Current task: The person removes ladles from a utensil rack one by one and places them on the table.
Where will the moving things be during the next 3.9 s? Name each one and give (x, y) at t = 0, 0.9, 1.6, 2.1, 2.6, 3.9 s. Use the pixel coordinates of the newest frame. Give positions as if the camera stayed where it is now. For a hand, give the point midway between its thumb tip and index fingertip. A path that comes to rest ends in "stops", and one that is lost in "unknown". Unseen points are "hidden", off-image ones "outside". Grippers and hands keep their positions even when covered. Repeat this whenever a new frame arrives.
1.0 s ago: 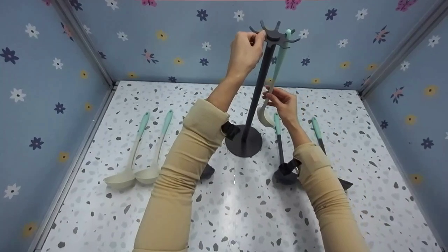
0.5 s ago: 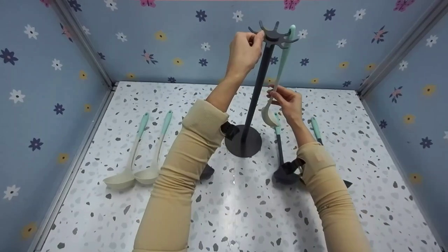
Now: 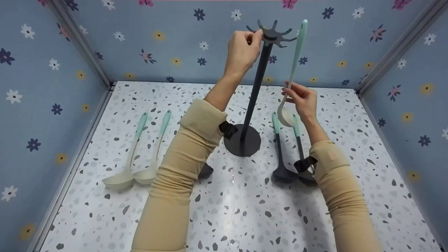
cream ladle with mint handle: (291, 78) (331, 100) (342, 124) (346, 137) (343, 141) (340, 148)
right hand: (281, 83) (321, 101) (335, 122) (339, 136) (338, 143) (336, 151)

